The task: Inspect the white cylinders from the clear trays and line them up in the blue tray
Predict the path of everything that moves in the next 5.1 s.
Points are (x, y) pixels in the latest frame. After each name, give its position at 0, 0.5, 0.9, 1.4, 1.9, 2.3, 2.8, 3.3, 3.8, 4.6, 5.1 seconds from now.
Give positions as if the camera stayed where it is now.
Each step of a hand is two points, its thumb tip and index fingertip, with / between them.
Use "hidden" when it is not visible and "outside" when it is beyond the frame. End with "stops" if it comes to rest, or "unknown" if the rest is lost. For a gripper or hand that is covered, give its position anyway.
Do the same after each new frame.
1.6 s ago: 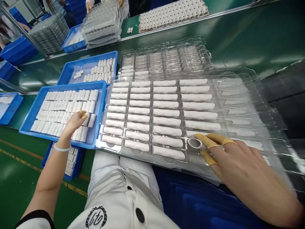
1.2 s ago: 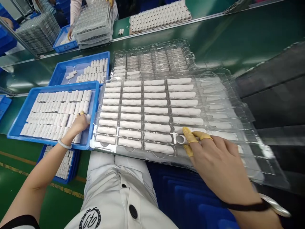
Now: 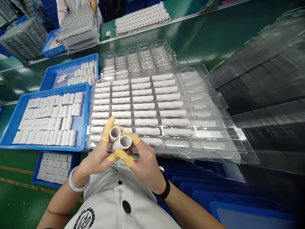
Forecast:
white cylinder: (123, 143) (123, 145) (124, 141) (124, 139) (130, 136) (130, 135) (130, 135) (130, 136) (134, 140) stops
left hand: (123, 154)/(114, 118) (110, 144)/(116, 130) (110, 143)/(114, 129) (113, 142)/(113, 130) (107, 131)/(114, 129) (107, 131)/(115, 129) (108, 130)/(114, 128) (108, 130)/(114, 129) (110, 125)/(122, 129) (111, 125)/(120, 129) (106, 124)/(120, 133)
right hand: (118, 147)/(118, 142) (121, 145)/(117, 136) (122, 142)/(119, 132) (117, 144)/(119, 138) (128, 126)/(128, 133) (129, 126)/(129, 132) (130, 124)/(129, 132) (129, 125)/(128, 132) (134, 125)/(123, 132) (136, 126)/(125, 132) (138, 122)/(122, 125)

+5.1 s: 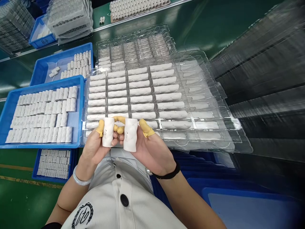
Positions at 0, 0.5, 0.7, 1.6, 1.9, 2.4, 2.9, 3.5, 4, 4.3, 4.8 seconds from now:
white cylinder: (108, 132) (108, 131) (109, 133) (108, 132) (110, 133) (109, 132) (111, 134) (177, 127) (179, 135) stops
white cylinder: (130, 135) (130, 134) (135, 136) (130, 134) (137, 133) (132, 132) (130, 135) (199, 135) (194, 90) (183, 60) (186, 64)
left hand: (103, 120)/(117, 128) (104, 118)/(117, 121) (107, 121)/(116, 122) (105, 119)/(117, 121) (107, 120)/(117, 119) (105, 120)/(117, 121) (110, 121)/(116, 120) (105, 123)/(107, 117) (70, 119)/(71, 115) (58, 121)/(59, 119) (74, 97)/(71, 95)
right hand: (135, 116)/(119, 120) (134, 118)/(120, 120) (135, 120)/(124, 127) (135, 118)/(120, 119) (136, 120)/(127, 127) (139, 114)/(123, 118) (115, 136)/(122, 128) (180, 134)/(176, 126) (189, 98)/(187, 91) (191, 60)/(186, 60) (184, 71)/(190, 57)

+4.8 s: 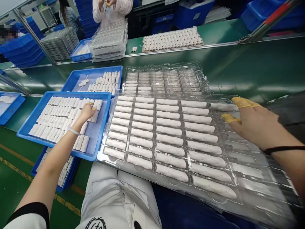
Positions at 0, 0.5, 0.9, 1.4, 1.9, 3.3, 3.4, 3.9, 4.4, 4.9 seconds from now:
white cylinder: (94, 105) (96, 100) (111, 137) (131, 160) (132, 161) (130, 152) (130, 152) (131, 152) (133, 157) (130, 156)
white cylinder: (99, 105) (99, 98) (119, 143) (146, 164) (146, 165) (151, 161) (151, 160) (150, 160) (160, 170) (153, 167)
left hand: (96, 108)/(94, 105) (101, 102)/(98, 99) (112, 130)/(122, 143) (128, 161)/(134, 150) (128, 161)/(134, 150) (119, 146)/(130, 144) (119, 146)/(130, 144) (120, 146)/(130, 146) (125, 145)/(137, 149) (125, 142)/(137, 157)
right hand: (221, 113)/(230, 101) (196, 148)/(191, 131) (135, 150)/(129, 142) (138, 162)/(138, 151) (138, 163)/(136, 150) (148, 150)/(146, 154) (148, 149)/(146, 154) (148, 150)/(145, 153) (153, 158)/(145, 154) (162, 147)/(143, 149)

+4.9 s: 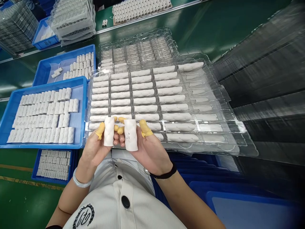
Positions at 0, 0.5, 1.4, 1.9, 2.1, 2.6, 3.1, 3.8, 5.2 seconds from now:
white cylinder: (131, 135) (132, 135) (133, 135) (131, 134) (133, 134) (132, 134) (131, 133) (137, 136) (133, 135)
left hand: (105, 121)/(117, 131) (105, 120)/(119, 124) (110, 123)/(116, 128) (106, 119)/(119, 124) (108, 122)/(119, 126) (105, 120)/(118, 126) (104, 120)/(116, 121) (110, 122)/(117, 130) (106, 121)/(118, 123)
right hand: (138, 116)/(120, 122) (134, 118)/(119, 126) (136, 116)/(124, 122) (137, 116)/(122, 119) (134, 121)/(126, 123) (139, 115)/(124, 119) (133, 118)/(122, 120) (136, 119)/(129, 126) (137, 116)/(123, 120)

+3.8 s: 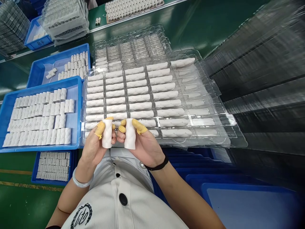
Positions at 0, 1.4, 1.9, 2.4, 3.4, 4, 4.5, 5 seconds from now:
white cylinder: (107, 133) (107, 131) (114, 129) (167, 87) (184, 69) (181, 78) (187, 75) (187, 75)
white cylinder: (130, 134) (127, 132) (128, 130) (188, 82) (191, 65) (184, 69) stops
white cylinder: (67, 106) (67, 106) (67, 106) (67, 106) (67, 106) (67, 108) (67, 103) (94, 125)
white cylinder: (71, 106) (71, 106) (71, 106) (71, 106) (71, 106) (71, 106) (69, 101) (102, 131)
left hand: (105, 121)/(113, 129) (102, 121)/(113, 122) (109, 122)/(112, 116) (102, 123)/(104, 116) (66, 125)/(68, 122) (68, 109)/(66, 107) (74, 106)/(72, 103) (103, 122)/(108, 124)
right hand: (130, 117)/(124, 124) (131, 114)/(118, 118) (119, 126)/(118, 119) (163, 83)/(161, 89) (189, 73)/(181, 66) (183, 82)/(179, 71) (159, 110)/(150, 101) (103, 130)/(100, 125)

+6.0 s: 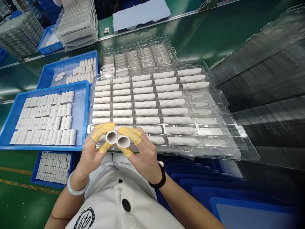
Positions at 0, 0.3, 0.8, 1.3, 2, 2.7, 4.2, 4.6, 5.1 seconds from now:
white cylinder: (111, 137) (111, 137) (112, 136) (112, 136) (114, 137) (116, 132) (113, 137) stops
white cylinder: (123, 141) (123, 141) (118, 153) (127, 141) (132, 134) (132, 132) (136, 139) stops
left hand: (111, 141)/(114, 126) (111, 141)/(113, 127) (110, 141)/(115, 126) (110, 141)/(115, 127) (109, 128)/(116, 129) (108, 128)/(117, 126) (109, 125)/(121, 132) (107, 124)/(122, 127) (110, 124)/(120, 132)
right hand: (120, 141)/(116, 132) (119, 141)/(116, 131) (118, 151)/(114, 144) (124, 140)/(123, 131) (131, 123)/(127, 130) (131, 121)/(126, 128) (141, 121)/(123, 123) (139, 123)/(122, 123) (136, 124)/(124, 126)

